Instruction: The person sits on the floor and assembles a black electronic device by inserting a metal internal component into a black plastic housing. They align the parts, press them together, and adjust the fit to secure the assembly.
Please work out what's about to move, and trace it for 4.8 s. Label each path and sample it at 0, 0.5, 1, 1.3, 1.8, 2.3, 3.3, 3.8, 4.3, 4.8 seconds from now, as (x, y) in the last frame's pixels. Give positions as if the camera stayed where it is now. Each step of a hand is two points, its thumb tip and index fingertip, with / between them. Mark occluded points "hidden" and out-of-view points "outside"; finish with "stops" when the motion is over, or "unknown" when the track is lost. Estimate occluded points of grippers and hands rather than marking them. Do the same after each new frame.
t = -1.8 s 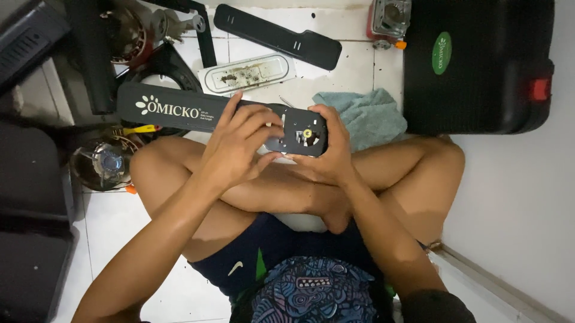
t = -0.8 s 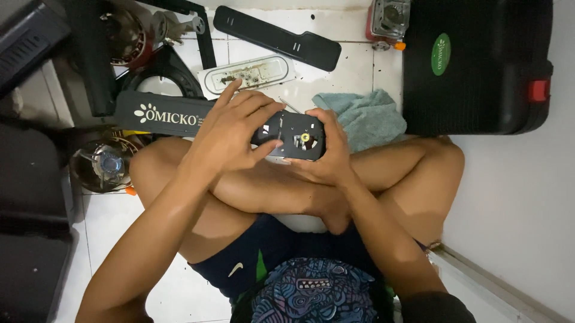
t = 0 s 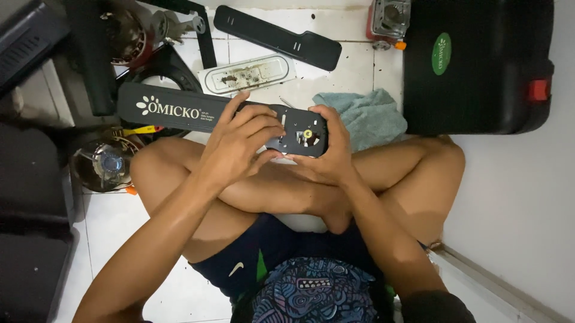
black OMICKO stove panel with metal valve: (221, 115) (222, 115) (222, 114) (220, 115) (223, 107) (220, 115) (221, 101) (222, 105) (220, 108) (219, 113)
left hand: (286, 154)/(282, 132) (285, 152)/(283, 129) (287, 151)/(284, 138) (284, 150)/(282, 140) (272, 160)/(263, 154) (283, 158)/(261, 143) (291, 141)/(276, 113) (287, 145)/(276, 120) (286, 146)/(276, 129) (282, 149)/(273, 135)
right hand: (284, 154)/(311, 109) (284, 155)/(312, 108) (285, 153)/(312, 107) (284, 155)/(311, 108) (285, 153)/(316, 108) (284, 157)/(312, 111) (285, 134)/(310, 85) (286, 140)/(312, 89) (288, 141)/(311, 90) (284, 144)/(307, 91)

